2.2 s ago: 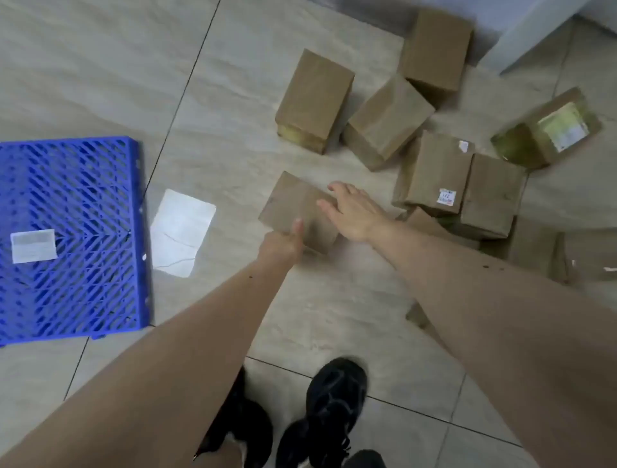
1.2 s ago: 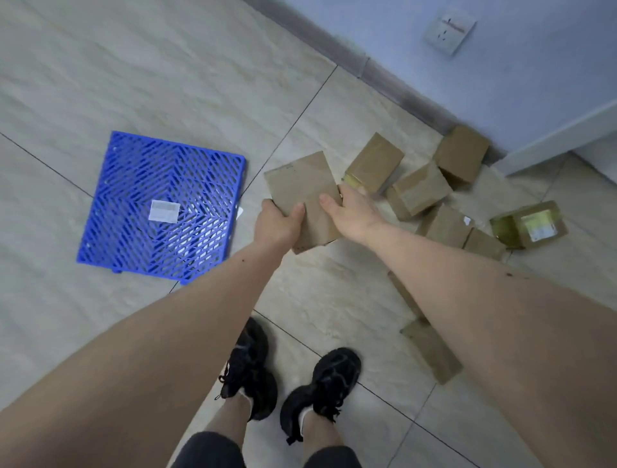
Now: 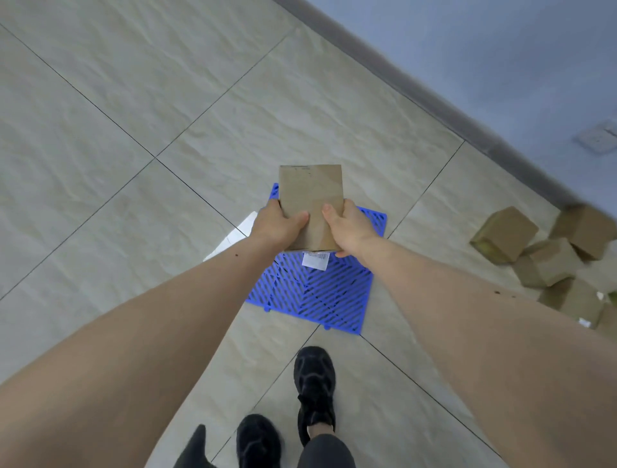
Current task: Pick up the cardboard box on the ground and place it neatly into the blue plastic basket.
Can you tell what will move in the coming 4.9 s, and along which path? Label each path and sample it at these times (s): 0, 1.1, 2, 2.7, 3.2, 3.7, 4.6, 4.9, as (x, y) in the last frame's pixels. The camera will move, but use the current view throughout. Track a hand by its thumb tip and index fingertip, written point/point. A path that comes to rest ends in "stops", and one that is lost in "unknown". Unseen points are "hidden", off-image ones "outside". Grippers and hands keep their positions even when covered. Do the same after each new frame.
pale brown taped cardboard box: (311, 205) (291, 209) (287, 209) stops
left hand: (307, 211)/(289, 207) (282, 215)/(275, 207) (278, 203)/(263, 197) (398, 242)/(385, 223) (550, 348)/(526, 319) outside (587, 366)/(548, 351) (560, 358)/(525, 355)
right hand: (324, 203)/(332, 209) (295, 209)/(303, 210) (303, 212)/(319, 218) (424, 258)/(440, 269) (606, 398)/(616, 401) outside (611, 369)/outside (574, 352)/(576, 350)

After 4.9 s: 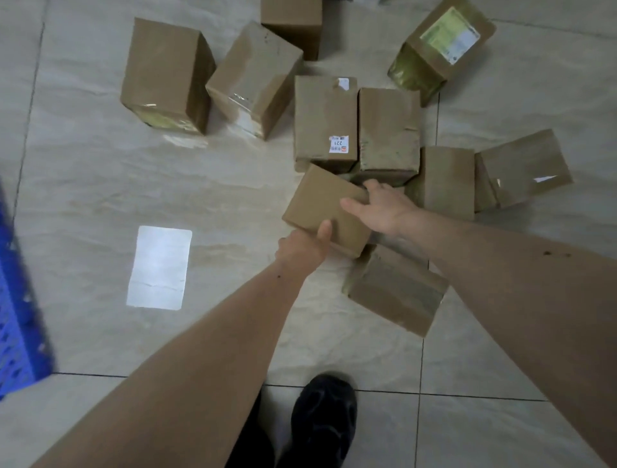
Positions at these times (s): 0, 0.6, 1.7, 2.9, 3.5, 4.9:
plain brown cardboard box: (328, 208) (282, 206) outside outside outside outside
left hand: (327, 218)/(303, 239) (279, 205)/(254, 221) outside outside outside outside
right hand: (340, 197)/(363, 187) (291, 193)/(308, 180) outside outside outside outside/(87, 456)

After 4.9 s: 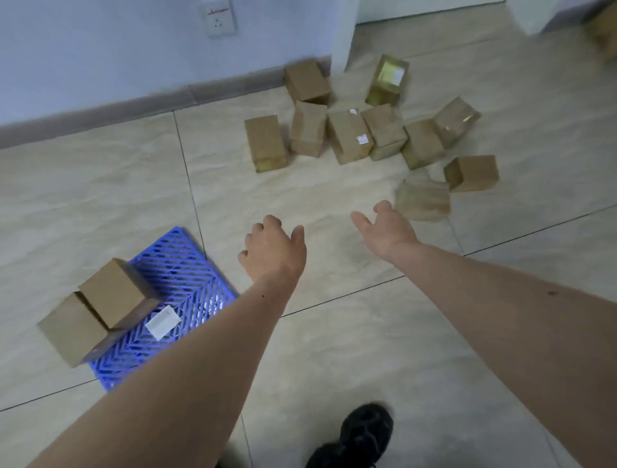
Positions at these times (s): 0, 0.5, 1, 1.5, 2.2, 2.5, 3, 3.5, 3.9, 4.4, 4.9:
cardboard box with printed text: (423, 198) (423, 198) (423, 198) (420, 197) (418, 189) (411, 171) (327, 193) (205, 249) (156, 238) (146, 253) (154, 260)
left hand: (296, 223)/(278, 224) (405, 161)/(384, 165) (441, 172)/(415, 179) (427, 200)/(412, 220) (424, 188)/(405, 202) (417, 167)/(395, 187) (332, 188)/(311, 209) (203, 249)/(188, 269) (157, 244)/(146, 254) (145, 260)/(116, 266) (153, 267)/(128, 270)
right hand: (355, 211)/(376, 210) (474, 158)/(486, 163) (464, 165)/(468, 162) (425, 183)/(426, 175) (421, 175)/(422, 174) (413, 154)/(411, 156) (327, 179)/(331, 177) (203, 238)/(217, 236) (152, 228)/(169, 229) (145, 248)/(162, 247) (157, 253)/(171, 256)

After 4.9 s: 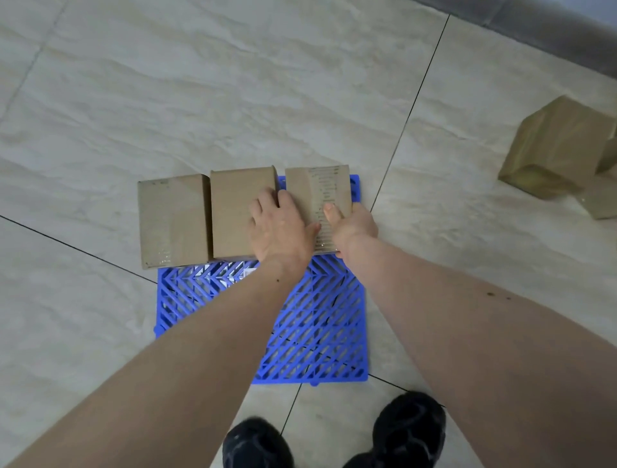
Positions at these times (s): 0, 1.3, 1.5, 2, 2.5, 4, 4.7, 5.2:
brown cardboard box with glossy yellowish tape: (557, 148) (557, 148) (557, 148) (557, 148) (566, 144) outside (298, 362) (194, 340)
left hand: (316, 218)/(284, 198) outside outside outside (582, 122)/(541, 125) outside (276, 382)/(250, 359) (174, 348)/(164, 332)
right hand: (328, 200)/(336, 213) outside outside outside (590, 126)/(591, 151) outside (315, 347)/(340, 335) (202, 330)/(231, 318)

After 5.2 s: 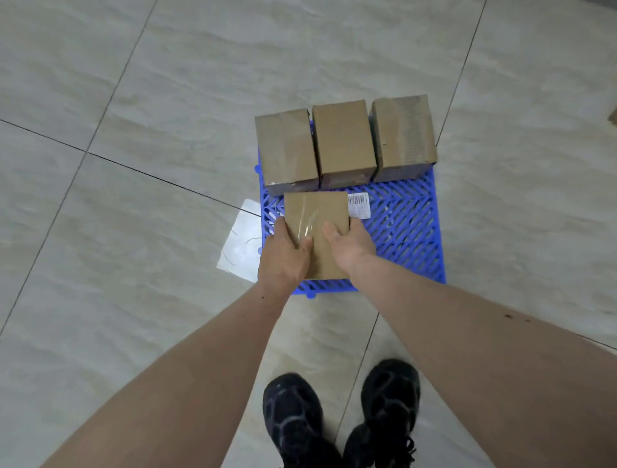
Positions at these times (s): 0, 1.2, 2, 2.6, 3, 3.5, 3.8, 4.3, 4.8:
brown cardboard box with glossy yellowish tape: (316, 234) (297, 228) stops
left hand: (308, 235)/(292, 229) (387, 187)/(357, 193) outside outside outside outside outside outside outside
right hand: (328, 221)/(340, 221) (464, 204)/(477, 215) outside outside outside outside outside outside outside

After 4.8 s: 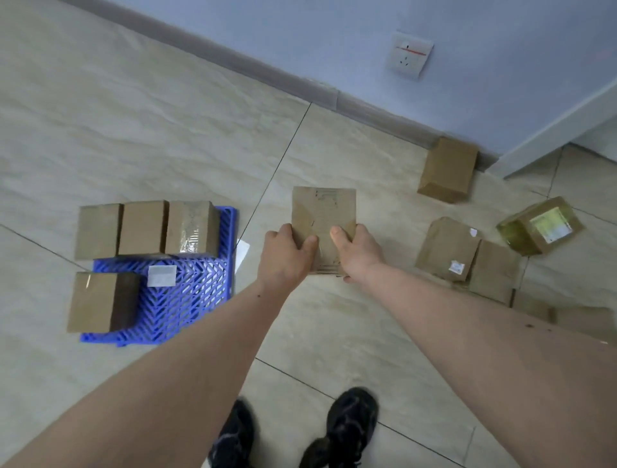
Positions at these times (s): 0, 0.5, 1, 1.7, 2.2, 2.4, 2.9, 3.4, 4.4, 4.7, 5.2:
worn taped cardboard box: (324, 229) (184, 285) (142, 303) (152, 295) (145, 283) stops
cardboard box with small white stickers: (448, 249) (448, 249) (448, 249) (448, 249) (448, 249) (448, 249) (448, 249) (448, 249) (435, 239) (435, 231) (434, 199)
left hand: (312, 235)/(297, 240) (162, 298)/(148, 289) (120, 317)/(107, 302) (128, 308)/(104, 285) (136, 282)/(132, 268) (171, 276)/(169, 261) (358, 278)/(342, 262) (463, 222)/(440, 213) (437, 238)/(419, 238) (436, 228)/(418, 229) (441, 196)/(412, 198)
right hand: (333, 224)/(342, 236) (185, 282)/(205, 290) (143, 302)/(161, 306) (151, 294)/(179, 292) (183, 293)/(212, 301) (223, 292)/(252, 299) (417, 305)/(429, 314) (524, 252)/(511, 270) (451, 239)/(454, 246) (451, 230)/(454, 232) (459, 196)/(463, 198)

